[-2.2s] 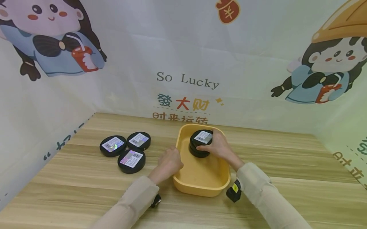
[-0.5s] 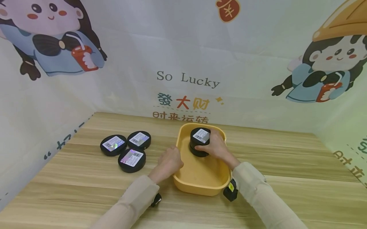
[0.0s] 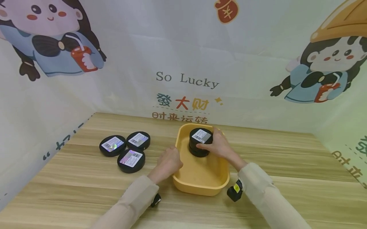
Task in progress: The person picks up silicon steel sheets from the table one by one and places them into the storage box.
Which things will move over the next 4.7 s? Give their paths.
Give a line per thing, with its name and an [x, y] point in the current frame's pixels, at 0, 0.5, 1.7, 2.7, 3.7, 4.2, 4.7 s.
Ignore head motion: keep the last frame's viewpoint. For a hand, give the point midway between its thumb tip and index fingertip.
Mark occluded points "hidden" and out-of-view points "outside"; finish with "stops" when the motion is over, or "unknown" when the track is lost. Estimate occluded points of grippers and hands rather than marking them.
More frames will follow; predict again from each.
left hand: [173, 156] [173, 156] [176, 154] [132, 155] [132, 159] [129, 161] [130, 155]
right hand: [200, 133] [214, 142] [217, 154] stops

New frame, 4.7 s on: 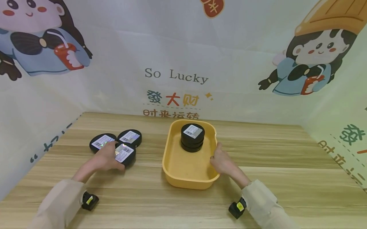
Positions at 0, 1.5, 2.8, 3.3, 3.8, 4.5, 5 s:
black round disc with label: [124, 154] [162, 147] [192, 159] [194, 164] [193, 167] stops
left hand: [121, 154] [159, 146] [186, 155] [188, 160] [186, 164] [183, 165] [185, 163]

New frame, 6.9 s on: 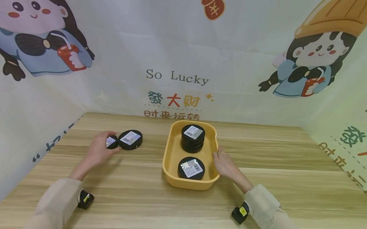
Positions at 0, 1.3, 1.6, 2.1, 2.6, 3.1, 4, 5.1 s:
black round disc with label: [107, 142] [105, 143] [106, 143] [104, 142] [104, 136] [115, 129] [139, 134] [166, 144]
left hand: [119, 139] [106, 146] [107, 146] [104, 145] [104, 137] [115, 130] [137, 134] [162, 143]

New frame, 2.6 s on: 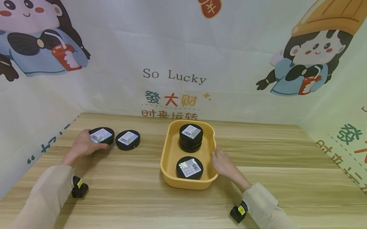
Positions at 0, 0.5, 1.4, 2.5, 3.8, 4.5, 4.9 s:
black round disc with label: [101, 136] [111, 130] [136, 135] [164, 144] [187, 155] [191, 161] [191, 164]
left hand: [101, 138] [112, 130] [135, 134] [160, 143] [181, 152] [184, 157] [183, 159]

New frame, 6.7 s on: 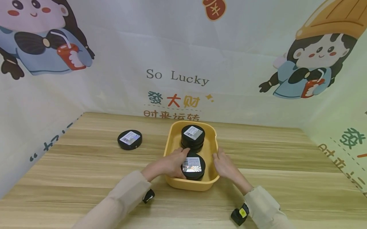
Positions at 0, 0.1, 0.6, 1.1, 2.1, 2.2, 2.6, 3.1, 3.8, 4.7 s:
left hand: [184, 160] [183, 160] [177, 152] [159, 144] [131, 140] [129, 140] [124, 137] [124, 139] [129, 143] [129, 142]

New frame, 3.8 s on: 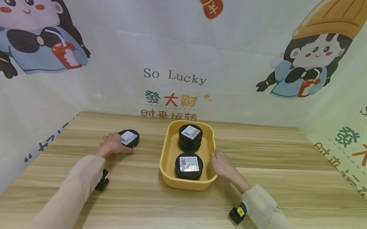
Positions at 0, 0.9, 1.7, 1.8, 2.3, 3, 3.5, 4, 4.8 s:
black round disc with label: [127, 139] [128, 139] [123, 133] [123, 132] [126, 128] [137, 135] [147, 137] [160, 142] [176, 151]
left hand: [126, 143] [126, 142] [122, 134] [122, 132] [125, 128] [136, 134] [145, 136] [158, 140] [172, 148]

